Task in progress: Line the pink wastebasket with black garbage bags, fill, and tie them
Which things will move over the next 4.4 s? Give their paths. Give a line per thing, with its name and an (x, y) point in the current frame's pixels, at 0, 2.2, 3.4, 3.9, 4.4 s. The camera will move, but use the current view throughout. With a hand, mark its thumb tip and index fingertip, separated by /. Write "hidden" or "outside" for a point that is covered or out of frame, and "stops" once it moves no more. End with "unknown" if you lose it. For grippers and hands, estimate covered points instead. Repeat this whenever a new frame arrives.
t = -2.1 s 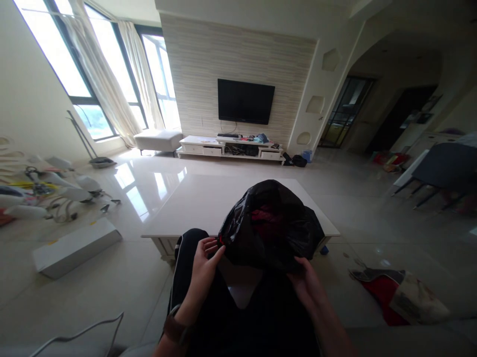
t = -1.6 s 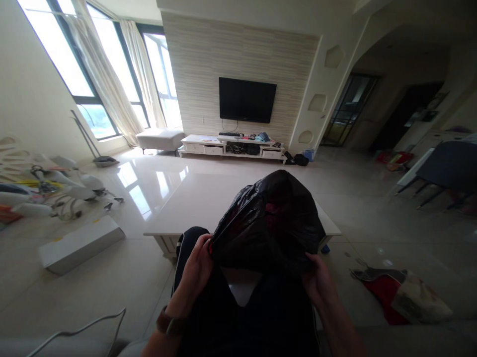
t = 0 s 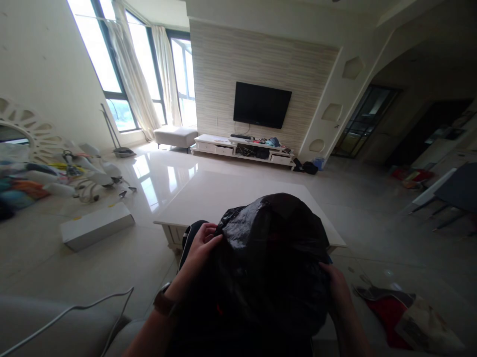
pink wastebasket: (272, 260) (262, 304) (253, 257) (266, 260) (252, 255)
black garbage bag: (272, 258) (255, 298) (252, 264) (264, 271) (251, 263)
left hand: (224, 235)/(220, 229) (213, 241)/(216, 240) (222, 261)/(225, 231) (230, 267)/(236, 236) (217, 258)/(215, 232)

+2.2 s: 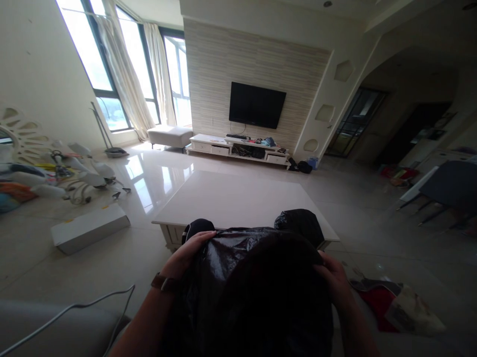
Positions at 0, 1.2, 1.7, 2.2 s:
pink wastebasket: (265, 293) (255, 250) (267, 252) (253, 249)
black garbage bag: (257, 288) (254, 257) (265, 262) (253, 256)
left hand: (216, 236)/(218, 235) (226, 254)/(227, 227) (233, 260)/(238, 230) (221, 251)/(217, 227)
right hand: (310, 262)/(310, 268) (274, 249)/(269, 244) unknown

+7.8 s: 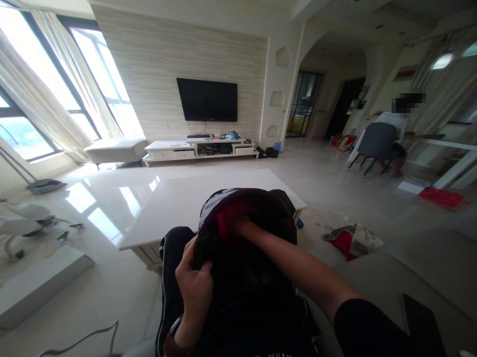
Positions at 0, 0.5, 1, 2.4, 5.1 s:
pink wastebasket: (242, 238) (240, 237) (238, 236) (218, 223) (223, 230)
black garbage bag: (242, 246) (241, 245) (239, 243) (219, 230) (224, 238)
left hand: (209, 258)/(204, 235) (206, 257)/(200, 235) (206, 257)/(198, 235) (187, 246)/(170, 232) unknown

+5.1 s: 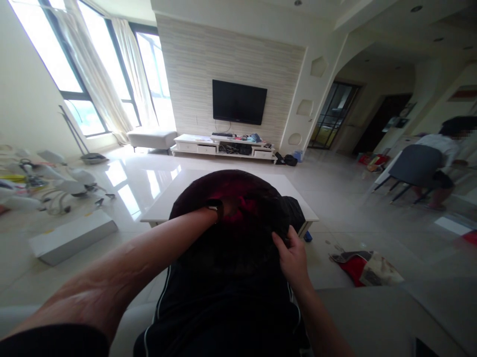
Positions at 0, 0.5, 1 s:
right hand: (273, 232)/(273, 231) (270, 232)/(271, 230) (267, 219)/(268, 221)

